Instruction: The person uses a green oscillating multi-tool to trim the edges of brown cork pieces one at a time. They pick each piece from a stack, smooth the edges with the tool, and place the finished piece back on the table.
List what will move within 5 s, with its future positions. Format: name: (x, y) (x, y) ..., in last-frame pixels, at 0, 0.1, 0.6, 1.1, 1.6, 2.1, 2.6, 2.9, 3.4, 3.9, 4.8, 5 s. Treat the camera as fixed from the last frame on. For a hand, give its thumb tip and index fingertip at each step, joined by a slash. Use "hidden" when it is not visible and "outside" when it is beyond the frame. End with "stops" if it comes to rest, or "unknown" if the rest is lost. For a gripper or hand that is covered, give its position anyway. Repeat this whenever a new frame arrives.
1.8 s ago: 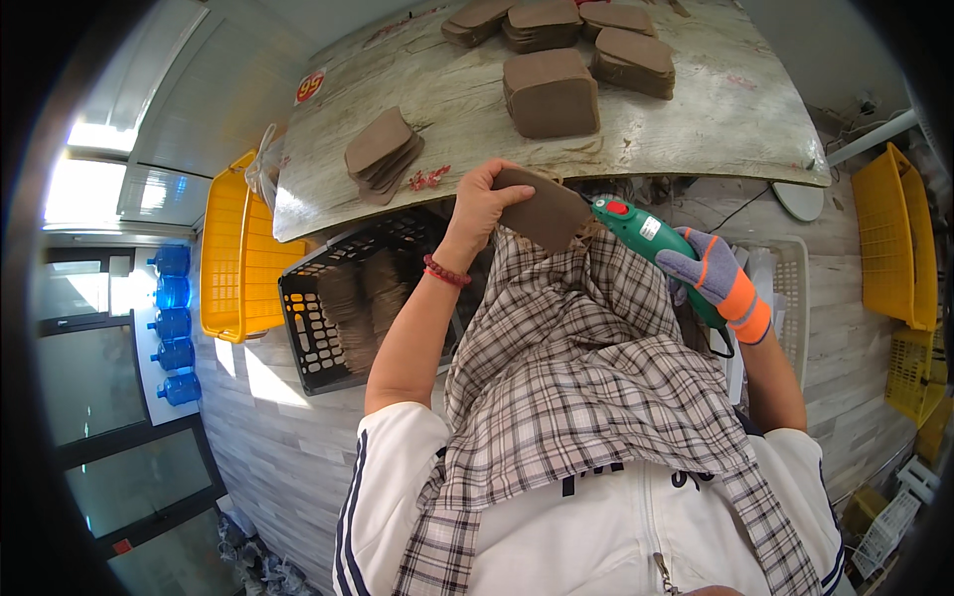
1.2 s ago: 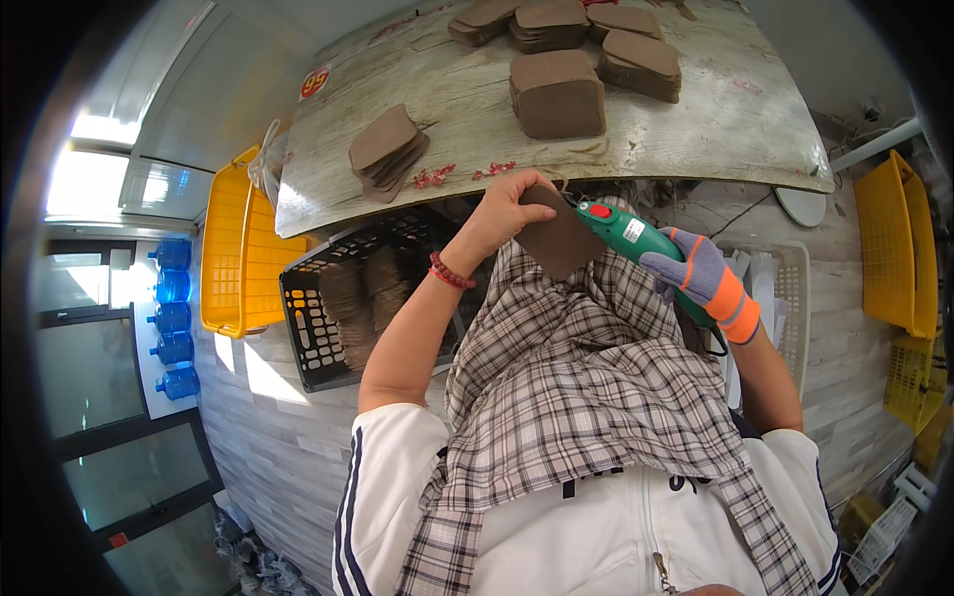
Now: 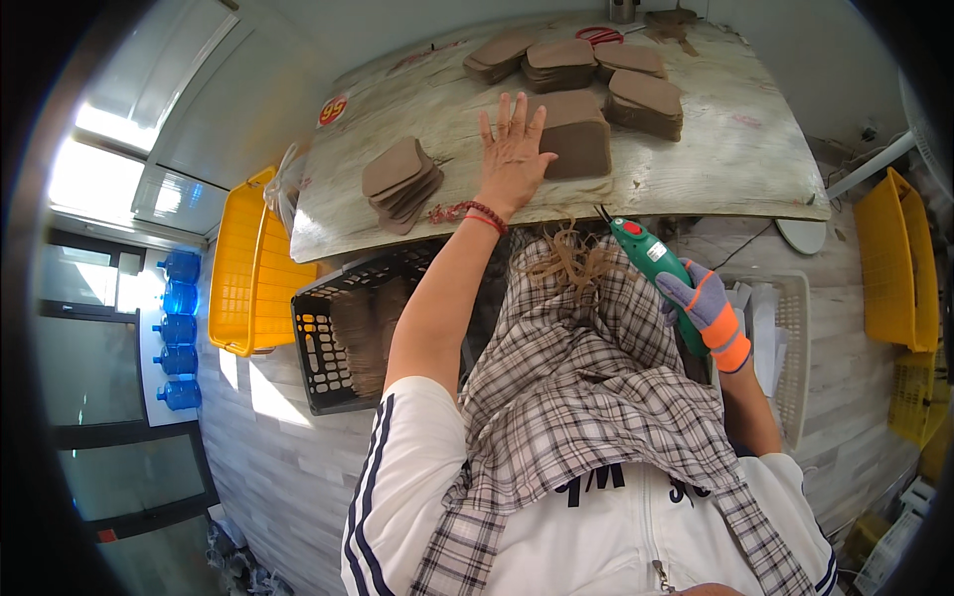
green electric cutting tool: (656, 259) (659, 261) (669, 252) (675, 246) (675, 249) (680, 245) (667, 245) (666, 242) (675, 227) (688, 245) (663, 262) (660, 269)
brown cork piece: (566, 109) (566, 110) (564, 168) (571, 173) (586, 177) (579, 173) (567, 155) (574, 156) (599, 178) (595, 204) (568, 243) (550, 239)
brown cork piece: hidden hidden (564, 172) (568, 177) (573, 182) stops
left hand: (547, 154)/(538, 119) (554, 160)/(547, 132) (560, 186)/(550, 172) (559, 183)/(538, 149) (573, 200)/(546, 173) (580, 194)/(563, 189) (574, 173)/(559, 154) (585, 178)/(566, 155) (609, 203)/(592, 177) (586, 226)/(582, 195) (551, 247)/(554, 224) (534, 224)/(528, 211)
right hand: (660, 277)/(661, 273) (663, 279)/(664, 275) (672, 270)/(673, 268) (675, 262)/(675, 260) (676, 263)/(677, 265) (682, 261)/(682, 259) (667, 263)/(668, 257) (665, 262)/(665, 257) (676, 243)/(676, 243) (690, 265)/(690, 261) (667, 280)/(668, 275) (665, 288)/(666, 283)

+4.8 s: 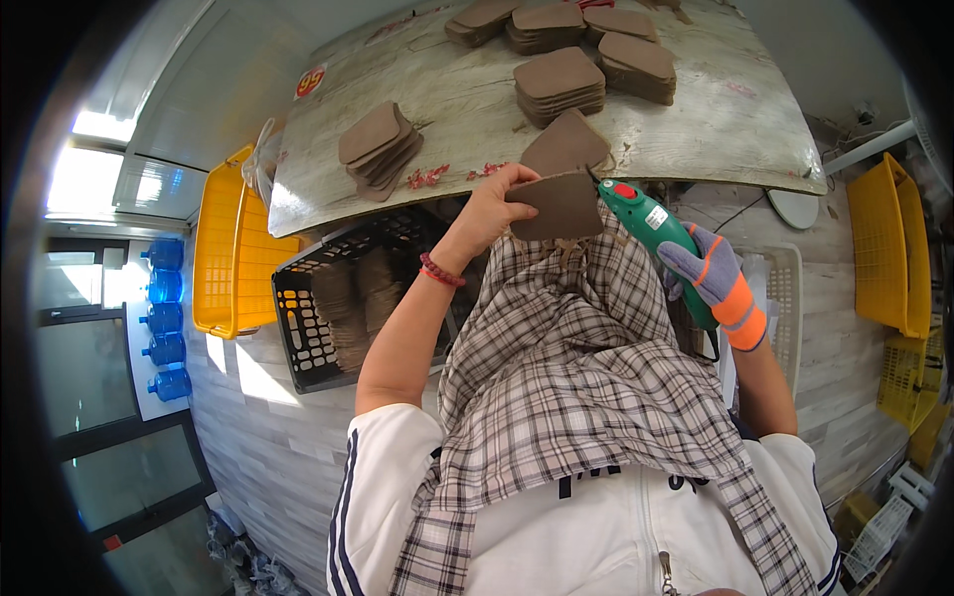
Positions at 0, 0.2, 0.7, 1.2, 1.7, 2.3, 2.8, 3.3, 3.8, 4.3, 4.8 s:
green electric cutting tool: (656, 226) (653, 233) (640, 247) (630, 248) (610, 234) (662, 218) (669, 215) (660, 212) (666, 199) (679, 204) (670, 233)
brown cork piece: (555, 206) (536, 201) (532, 218) (543, 236) (550, 252) (371, 127) stops
brown cork piece: (565, 145) (565, 145) (565, 145) (565, 145) (565, 145) (565, 145) (581, 145) (573, 110) (598, 138) (602, 169) (587, 195)
left hand: (537, 210)/(540, 187) (518, 186)/(512, 173) (521, 196)/(522, 184) (540, 215)/(542, 201) (550, 228)/(564, 188) (465, 127)/(437, 101) (562, 170)/(545, 153) (565, 143)/(548, 121) (592, 169)/(578, 145) (584, 194)/(581, 163) (558, 213)/(570, 183)
right hand: (661, 245)/(661, 241) (658, 253)/(659, 248) (644, 268)/(644, 259) (635, 269)/(636, 258) (618, 255)/(618, 245) (666, 236)/(668, 238) (673, 235)/(674, 233) (659, 231)/(660, 226) (665, 220)/(665, 218) (681, 225)/(680, 223) (675, 254)/(677, 243)

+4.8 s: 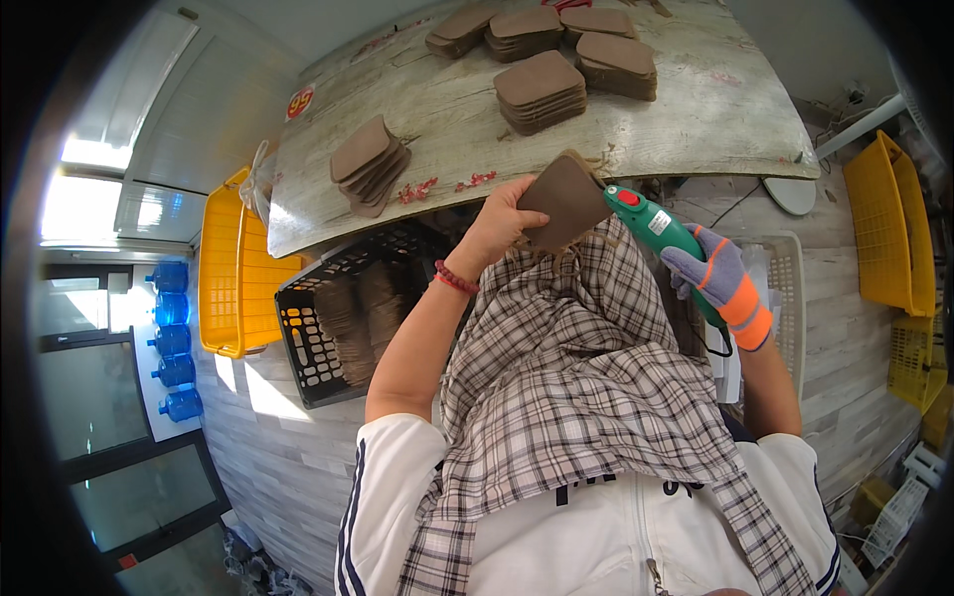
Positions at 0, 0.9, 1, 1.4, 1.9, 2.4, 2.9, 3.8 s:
green electric cutting tool: (659, 231) (642, 239) (641, 243) (629, 246) (617, 224) (652, 225) (656, 228) (635, 187)
brown cork piece: (565, 201) (528, 219) (529, 223) (549, 239) (532, 237) (372, 134) (365, 143) (365, 143)
brown cork piece: (537, 77) (537, 77) (537, 77) (537, 77) (537, 77) (537, 77) (539, 78) (523, 96)
left hand: (546, 219)/(557, 188) (517, 201)/(512, 186) (520, 205)/(517, 190) (540, 223)/(542, 184) (513, 207)/(509, 162) (361, 135)/(347, 122) (523, 95)/(499, 76) (536, 116)/(522, 102)
right hand: (665, 252)/(667, 240) (649, 260)/(650, 252) (647, 262)/(649, 254) (636, 266)/(638, 252) (624, 243)/(625, 232) (658, 243)/(660, 241) (661, 244)/(660, 242) (635, 206)/(639, 201)

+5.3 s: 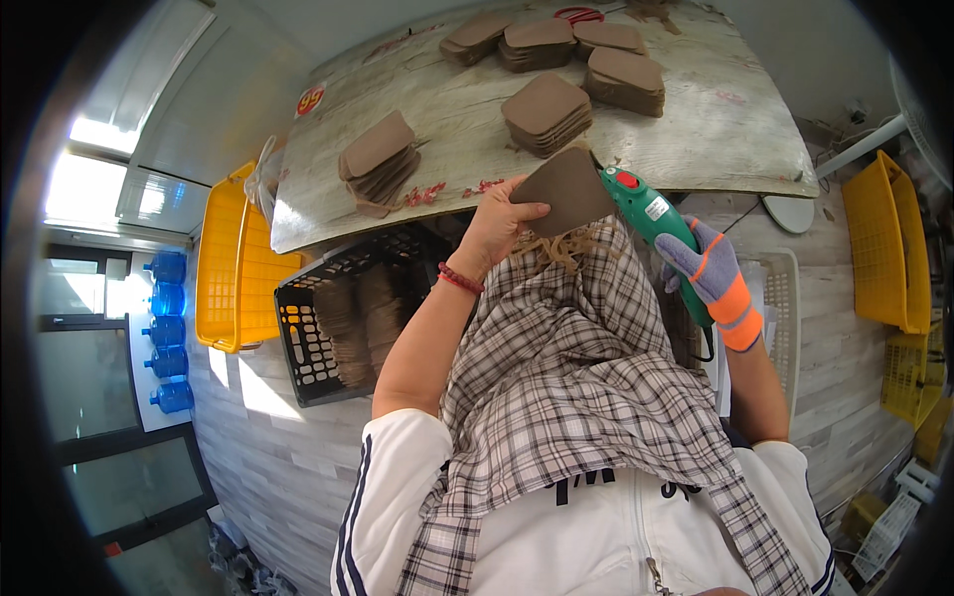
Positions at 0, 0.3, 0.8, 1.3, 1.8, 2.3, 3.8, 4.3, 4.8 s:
green electric cutting tool: (656, 218) (652, 221) (637, 244) (623, 244) (610, 229) (646, 233) (651, 210) (647, 191) (663, 168)
brown cork piece: (563, 192) (555, 203) (524, 214) (542, 244) (489, 201) (370, 140) stops
brown cork piece: (544, 103) (544, 103) (544, 103) (544, 103) (544, 103) (544, 103) (521, 109) (545, 101) (575, 129)
left hand: (547, 206)/(549, 180) (536, 212)/(540, 189) (507, 193)/(507, 184) (537, 219)/(538, 209) (469, 185)/(470, 169) (359, 182)/(338, 185) (516, 124)/(501, 122) (552, 122)/(539, 108) (582, 148)/(567, 131)
right hand: (659, 238)/(661, 234) (656, 241)/(658, 239) (642, 265)/(644, 258) (628, 264)/(632, 259) (617, 248)/(619, 239) (653, 248)/(652, 245) (651, 229)/(656, 226) (645, 213)/(648, 208) (661, 190)/(662, 190)

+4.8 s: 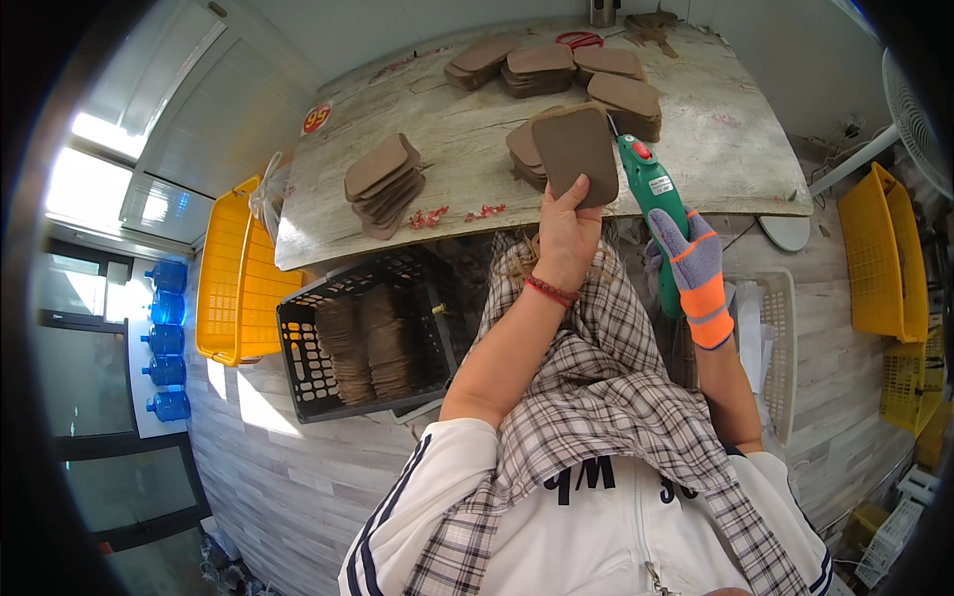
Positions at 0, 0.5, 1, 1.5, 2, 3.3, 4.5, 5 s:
green electric cutting tool: (657, 194) (640, 214) (655, 196) (659, 220) (657, 246) (640, 265) (609, 253) (645, 252)
brown cork piece: (574, 156) (553, 144) (574, 163) (554, 177) (544, 193) (525, 235) (498, 231) (375, 163)
left hand: (580, 175)/(566, 158) (567, 165)/(552, 148) (580, 184)/(567, 165) (543, 195)/(536, 169) (529, 211)/(528, 184) (509, 215)/(509, 204) (472, 208)/(473, 191) (473, 143)/(451, 115)
right hand: (655, 215)/(656, 215) (636, 232)/(642, 228) (653, 216)/(655, 214) (661, 241)/(661, 238) (657, 266)/(660, 257) (648, 284)/(647, 281) (615, 270)/(613, 264) (649, 269)/(653, 267)

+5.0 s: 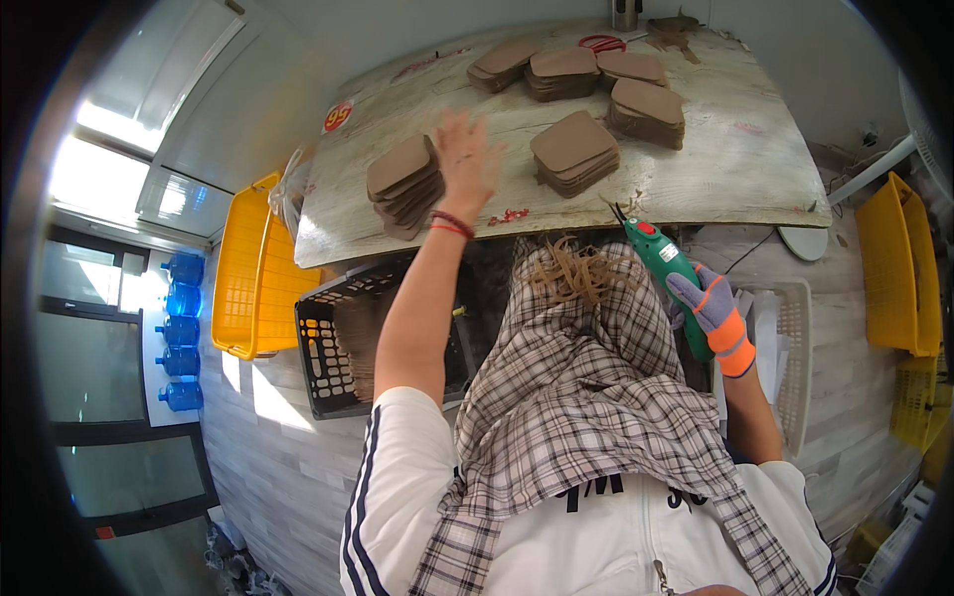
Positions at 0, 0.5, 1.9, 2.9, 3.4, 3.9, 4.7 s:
green electric cutting tool: (666, 261) (674, 257) (677, 213) (663, 255) (648, 275) (636, 275) (640, 244)
brown cork piece: (572, 140) (563, 139) (603, 186) (576, 249) (545, 255) (560, 282) (527, 176)
left hand: (496, 147)/(474, 118) (554, 159)/(534, 150) (604, 206)/(592, 184) (557, 252)/(562, 227) (531, 225)/(532, 216) (559, 252)/(561, 242) (537, 191)/(525, 175)
right hand: (670, 278)/(674, 276) (676, 275)/(679, 271) (677, 233)/(678, 238) (666, 278)/(670, 273) (654, 295)/(656, 288) (642, 296)/(646, 287) (640, 262)/(644, 257)

